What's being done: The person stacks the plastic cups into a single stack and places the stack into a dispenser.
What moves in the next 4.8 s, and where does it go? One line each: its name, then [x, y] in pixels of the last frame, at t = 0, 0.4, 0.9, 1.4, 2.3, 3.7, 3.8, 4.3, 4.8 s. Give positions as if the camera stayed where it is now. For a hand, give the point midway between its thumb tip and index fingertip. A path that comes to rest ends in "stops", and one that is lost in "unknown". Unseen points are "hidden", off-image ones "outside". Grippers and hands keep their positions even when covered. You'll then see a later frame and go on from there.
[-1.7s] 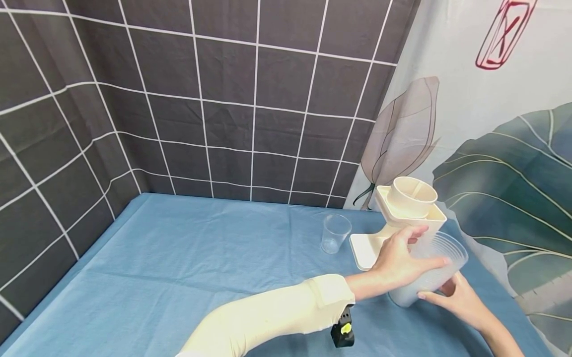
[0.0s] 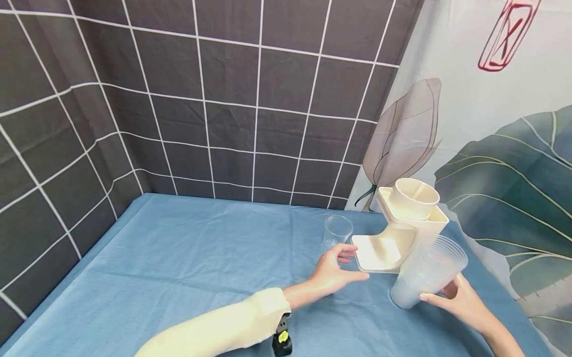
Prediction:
clear plastic cup: [337, 233] [337, 233] [337, 233] [336, 233] [338, 243] [375, 252] [380, 252] [402, 246] [420, 236]
left hand: [367, 263] [336, 254] [331, 236] [337, 234] [340, 243] [379, 249] [384, 248] [400, 240] [417, 231]

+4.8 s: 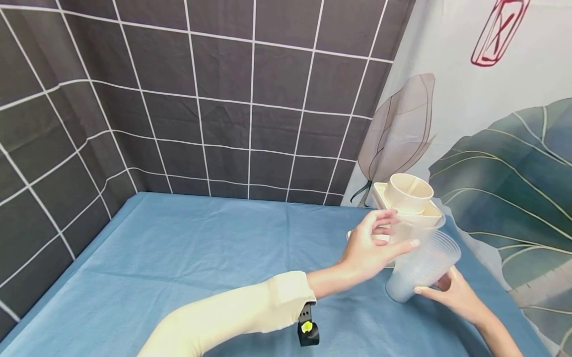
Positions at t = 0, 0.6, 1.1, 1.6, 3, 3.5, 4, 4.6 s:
clear plastic cup: [414, 231] [436, 215] [445, 216] [442, 229] hidden hidden hidden hidden
left hand: [411, 226] [430, 213] [440, 213] [439, 224] [434, 243] [421, 260] [414, 268] [413, 265]

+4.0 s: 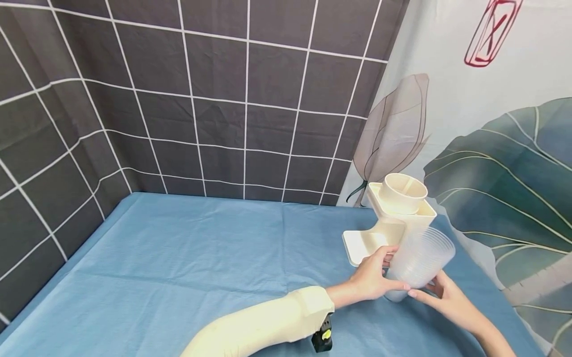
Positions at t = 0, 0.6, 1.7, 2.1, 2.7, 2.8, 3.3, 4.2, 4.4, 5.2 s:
stack of clear plastic cups: [418, 264] [418, 260] [434, 212] [448, 172] [446, 129] [440, 131] [424, 150] [413, 171] [412, 175] [412, 183]
left hand: [408, 267] [407, 265] [415, 222] [425, 185] [424, 145] [420, 147] [403, 162] [397, 182] [397, 183] [454, 157]
right hand: [417, 275] [421, 267] [436, 227] [450, 186] [447, 144] [443, 144] [428, 159] [415, 183] [416, 185] [430, 189]

